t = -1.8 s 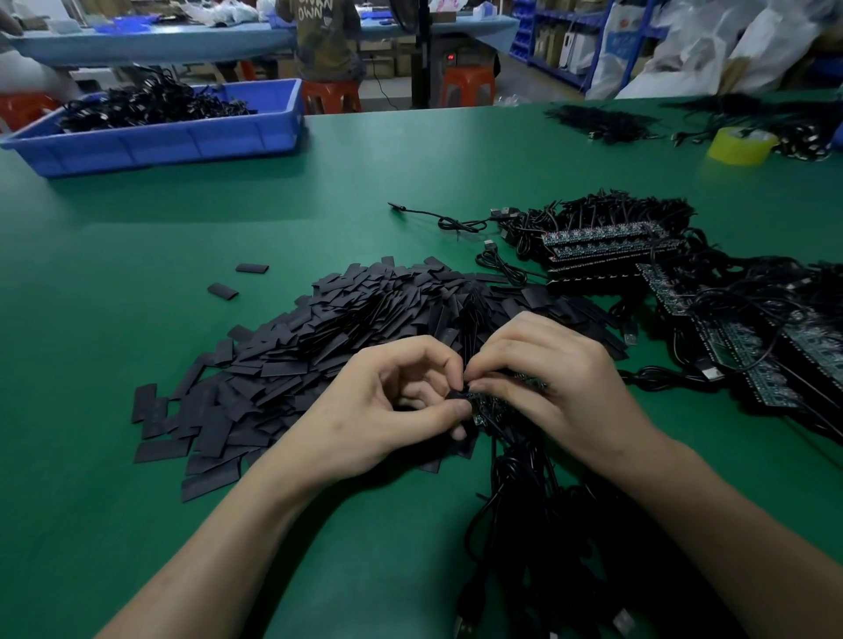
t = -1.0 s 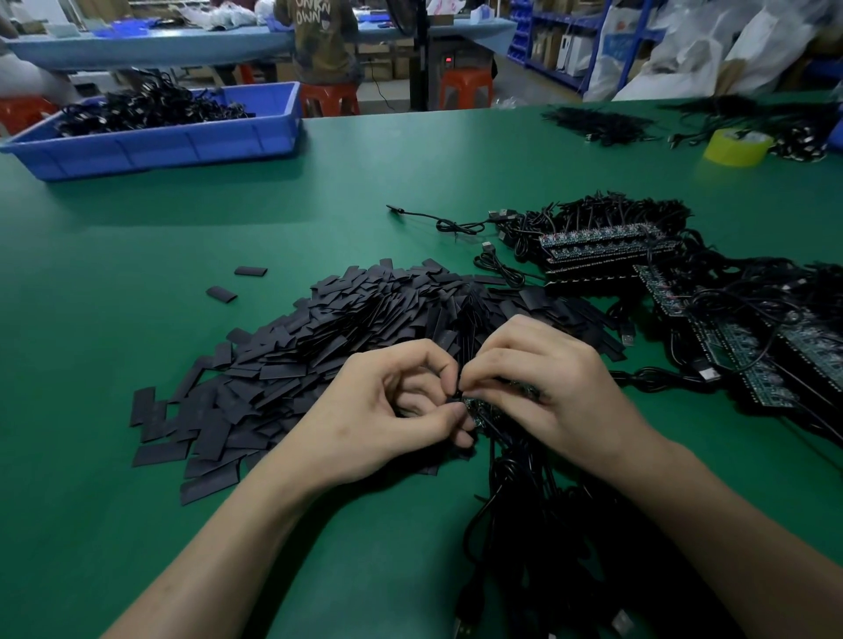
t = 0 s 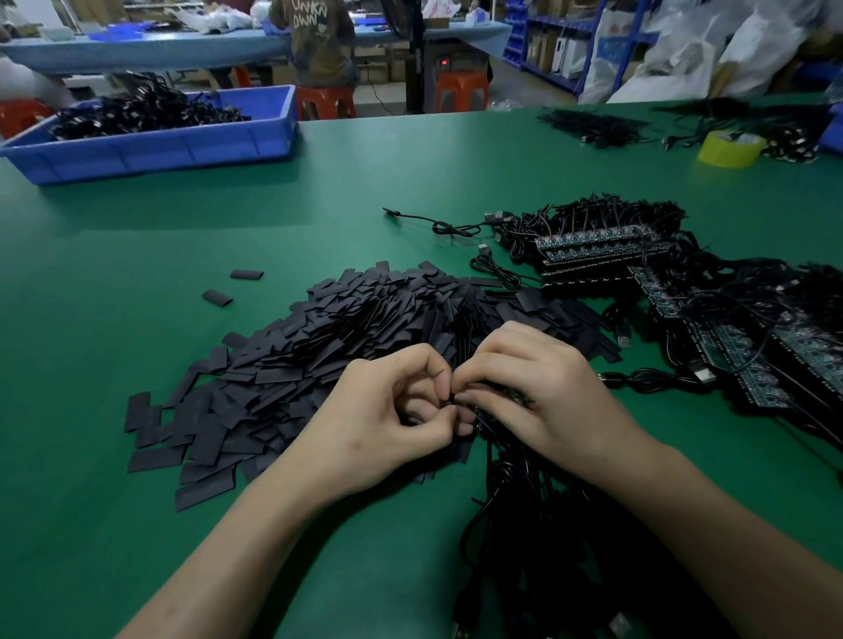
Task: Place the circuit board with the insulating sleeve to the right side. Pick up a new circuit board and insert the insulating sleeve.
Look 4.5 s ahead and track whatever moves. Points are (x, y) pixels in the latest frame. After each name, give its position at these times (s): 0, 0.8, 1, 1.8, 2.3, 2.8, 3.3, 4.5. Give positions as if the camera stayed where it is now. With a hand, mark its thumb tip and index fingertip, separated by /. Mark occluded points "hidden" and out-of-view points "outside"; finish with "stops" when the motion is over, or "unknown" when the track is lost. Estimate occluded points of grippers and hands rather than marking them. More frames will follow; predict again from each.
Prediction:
black USB cable with sleeved circuit board: (449, 401) (454, 365) (450, 365) (455, 343) (470, 306) (392, 203) (397, 224) (397, 224)
circuit board strip with black cables: (498, 408) (498, 408) (498, 408) (498, 408) (498, 408) (480, 387) (484, 395) (506, 393)
left hand: (450, 408)/(437, 403) (451, 377)/(461, 349) (449, 374)/(455, 345) (437, 350)/(430, 345) (396, 326)/(403, 328) (463, 376)/(465, 370) (449, 368)/(457, 369) (471, 391)/(477, 387)
right hand: (460, 386)/(458, 381) (481, 357)/(482, 351) (476, 362)/(471, 344) (484, 345)/(479, 338) (498, 332)/(504, 351) (418, 216)/(420, 230) (423, 266)/(416, 263) (478, 391)/(476, 389)

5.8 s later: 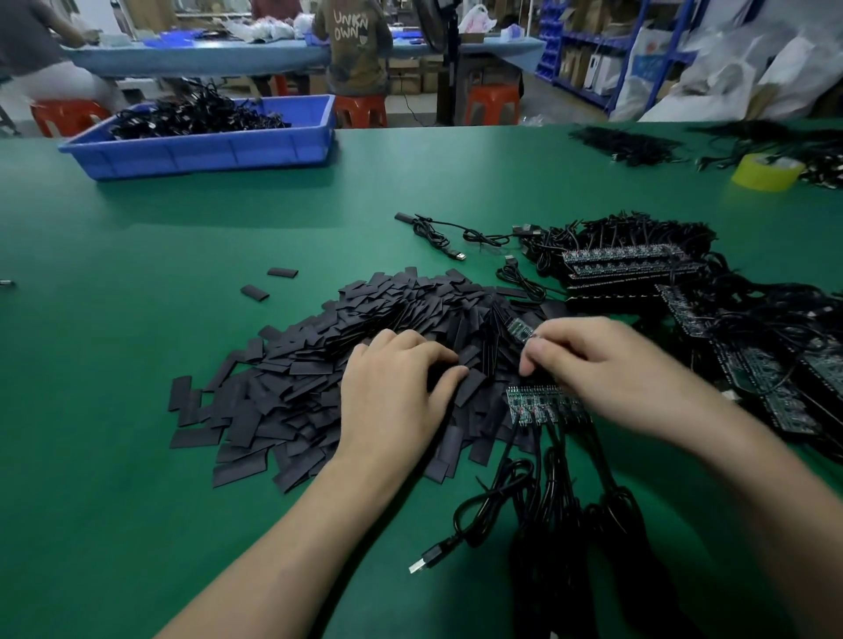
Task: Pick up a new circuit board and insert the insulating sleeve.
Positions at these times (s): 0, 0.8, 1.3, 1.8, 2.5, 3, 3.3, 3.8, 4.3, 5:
small circuit board with black USB cable: (522, 331) (507, 347) (499, 362) (496, 393) (498, 388) (489, 365) (481, 368) (480, 366) (475, 364) (480, 345)
black insulating sleeve: hidden hidden (468, 359) (480, 394) (481, 389) (465, 366) (465, 368) (470, 367) (470, 364) (477, 344)
left hand: (466, 361)/(456, 356) (493, 381)/(481, 353) (471, 369)/(468, 347) (487, 398)/(483, 369) (490, 395)/(497, 370) (473, 370)/(479, 351) (477, 371)/(482, 351) (481, 370)/(486, 350) (480, 367)/(478, 336) (473, 362)/(460, 321)
right hand: (524, 342)/(525, 381) (497, 359)/(487, 369) (516, 349)/(514, 400) (499, 374)/(508, 422) (501, 373)/(500, 422) (512, 367)/(511, 364) (512, 368)/(504, 359) (509, 370)/(503, 350) (509, 370)/(510, 360) (502, 368)/(491, 385)

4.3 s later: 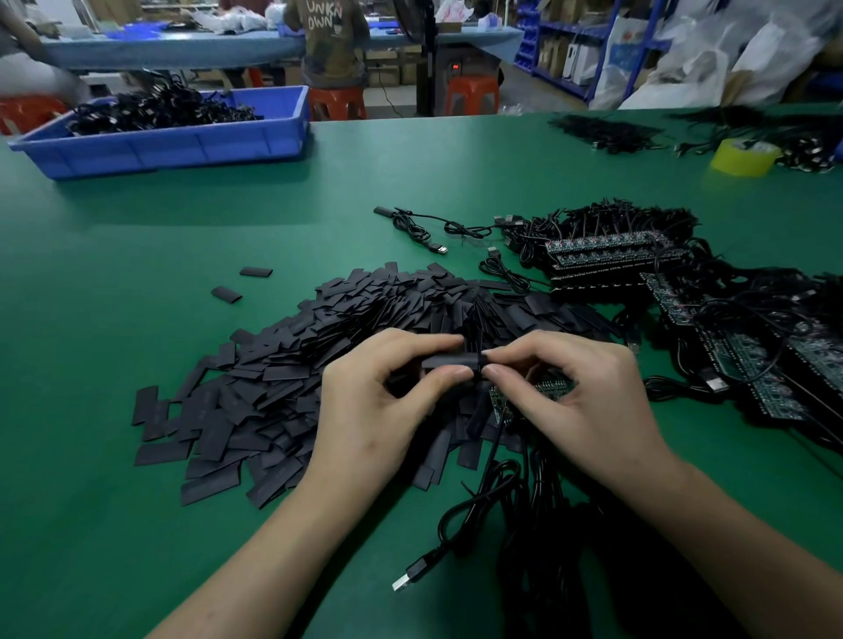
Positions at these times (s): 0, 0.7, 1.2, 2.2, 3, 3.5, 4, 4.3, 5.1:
small circuit board with black USB cable: (457, 362) (462, 343) (461, 347) (459, 352) (457, 366) (463, 354) (468, 366) (464, 368) (446, 338)
black insulating sleeve: (452, 362) (460, 342) (460, 346) (458, 351) (455, 365) (462, 353) (467, 365) (462, 366) (444, 337)
left hand: (462, 366)/(459, 333) (455, 361)/(440, 318) (474, 379)/(448, 321) (477, 385)/(454, 318) (475, 397)/(459, 338) (483, 382)/(452, 324) (481, 396)/(463, 334) (480, 398)/(461, 337) (454, 358)/(438, 313)
right hand: (492, 367)/(493, 357) (485, 365)/(474, 384) (479, 373)/(474, 392) (481, 372)/(476, 386) (487, 374)/(481, 359) (493, 359)/(490, 356) (494, 369)/(492, 368) (492, 374)/(487, 376) (496, 379)/(509, 401)

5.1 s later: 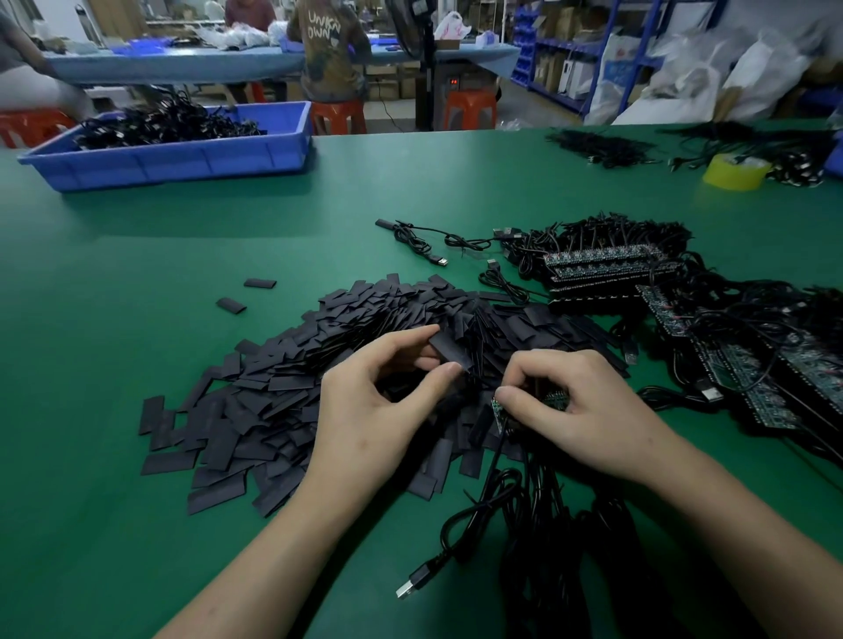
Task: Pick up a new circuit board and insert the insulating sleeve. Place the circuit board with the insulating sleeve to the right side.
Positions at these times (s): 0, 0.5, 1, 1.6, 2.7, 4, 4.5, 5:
circuit board strip with black cables: (531, 408) (531, 408) (531, 408) (531, 408) (530, 392) (561, 412) (567, 416) hidden
small circuit board with black USB cable: (450, 350) (446, 351) (407, 332) (387, 202) (367, 231) stops
black insulating sleeve: (449, 349) (445, 350) (406, 331) (385, 202) (367, 231) stops
small circuit board with black USB cable: hidden hidden hidden hidden (502, 394) (463, 365) (590, 245) (485, 354)
left hand: (456, 369)/(441, 325) (453, 377)/(438, 328) (424, 358)/(406, 315) (455, 376)/(431, 311) (508, 422)/(463, 455) (465, 373)/(459, 378) (440, 406)/(431, 407) (445, 421)/(438, 408)
right hand: (498, 390)/(510, 411) (489, 397)/(510, 415) (488, 414)/(489, 397) (426, 214)/(437, 205) (505, 393)/(520, 378) (511, 388)/(496, 372) (602, 265)/(608, 307) (495, 358)/(514, 393)

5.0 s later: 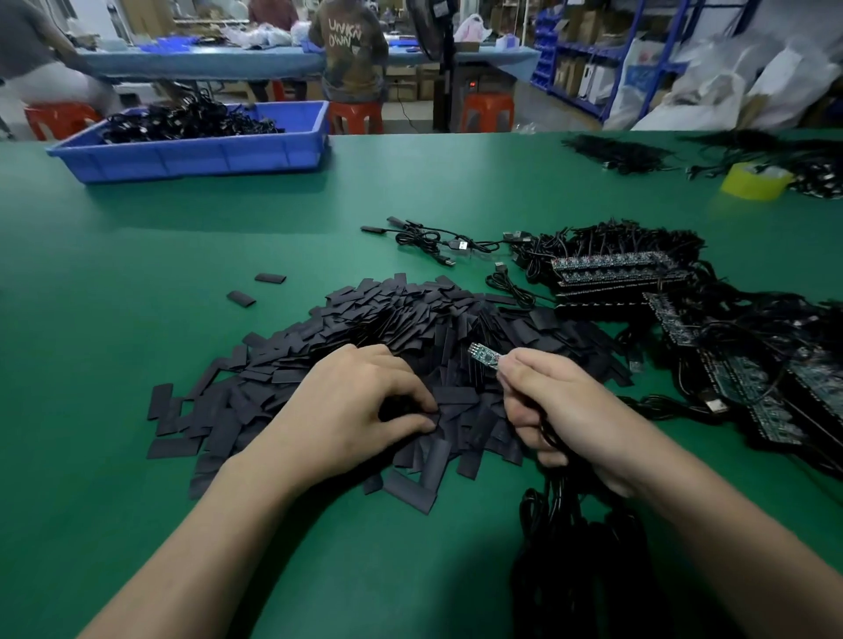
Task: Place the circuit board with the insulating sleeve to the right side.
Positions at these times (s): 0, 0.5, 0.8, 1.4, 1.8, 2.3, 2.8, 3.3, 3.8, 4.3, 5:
small circuit board with black USB cable: (486, 356) (486, 368) (499, 353) (492, 359) (479, 378) (479, 385) (484, 389) (477, 396) (472, 381) stops
black insulating sleeve: hidden (458, 394) (473, 395) (444, 366) (451, 372) (457, 388) (460, 392) (466, 397) (454, 383) (462, 386) (463, 382)
left hand: (443, 420)/(437, 407) (453, 402)/(449, 385) (478, 405)/(470, 373) (444, 376)/(440, 352) (451, 379)/(445, 357) (455, 397)/(456, 368) (456, 402)/(458, 373) (471, 405)/(472, 377) (461, 389)/(463, 368) stops
right hand: (496, 359)/(513, 395) (472, 394)/(478, 406) (483, 380)/(486, 400) (510, 353)/(502, 389) (492, 370)/(488, 409) (491, 376)/(489, 412) (492, 376)/(493, 416) (483, 390)/(478, 423) (491, 389)/(488, 385) (489, 393)/(486, 391) (497, 378)/(489, 386)

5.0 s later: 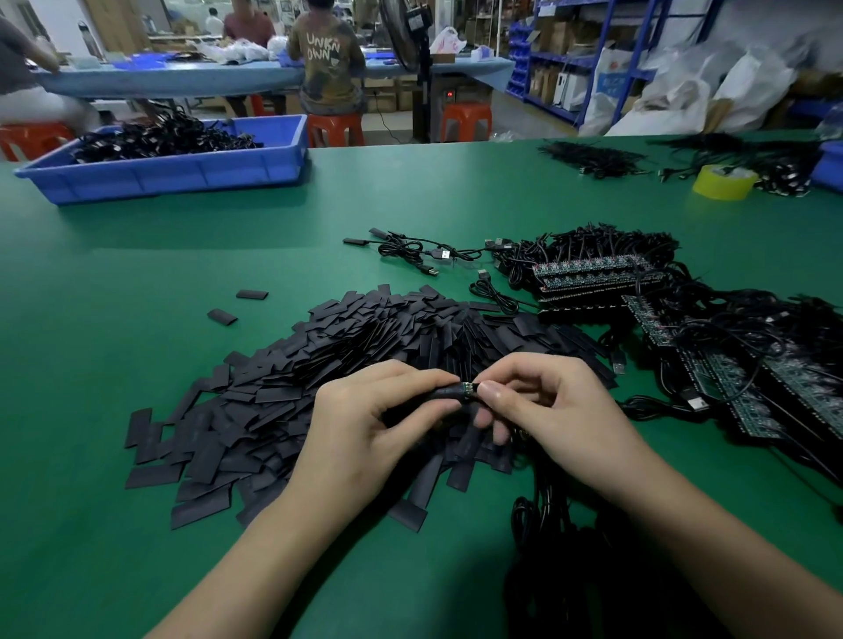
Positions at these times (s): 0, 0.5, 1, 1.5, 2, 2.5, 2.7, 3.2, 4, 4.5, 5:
small circuit board with black USB cable: (462, 390) (461, 408) (454, 376) (453, 388) (452, 377) (454, 380) (456, 382) (454, 385) (440, 372) (440, 368) (454, 378)
black insulating sleeve: (448, 393) (457, 408) (452, 375) (451, 386) (450, 376) (454, 380) (456, 382) (454, 385) (439, 371) (439, 366) (454, 378)
left hand: (449, 399)/(451, 375) (456, 411)/(457, 387) (430, 379)/(427, 364) (434, 382)/(436, 370) (459, 399)/(440, 341) (464, 408)/(454, 348) (466, 411)/(455, 351) (471, 413)/(451, 363) (456, 387)/(432, 355) (454, 387)/(434, 353) (465, 403)/(442, 349)
right hand: (482, 387)/(475, 396) (474, 404)/(475, 420) (480, 384)/(477, 392) (469, 406)/(464, 401) (471, 398)/(460, 383) (476, 394)/(468, 381) (482, 396)/(476, 395) (485, 398)/(477, 403) (473, 393)/(461, 383) (476, 388)/(461, 377) (478, 390)/(469, 379)

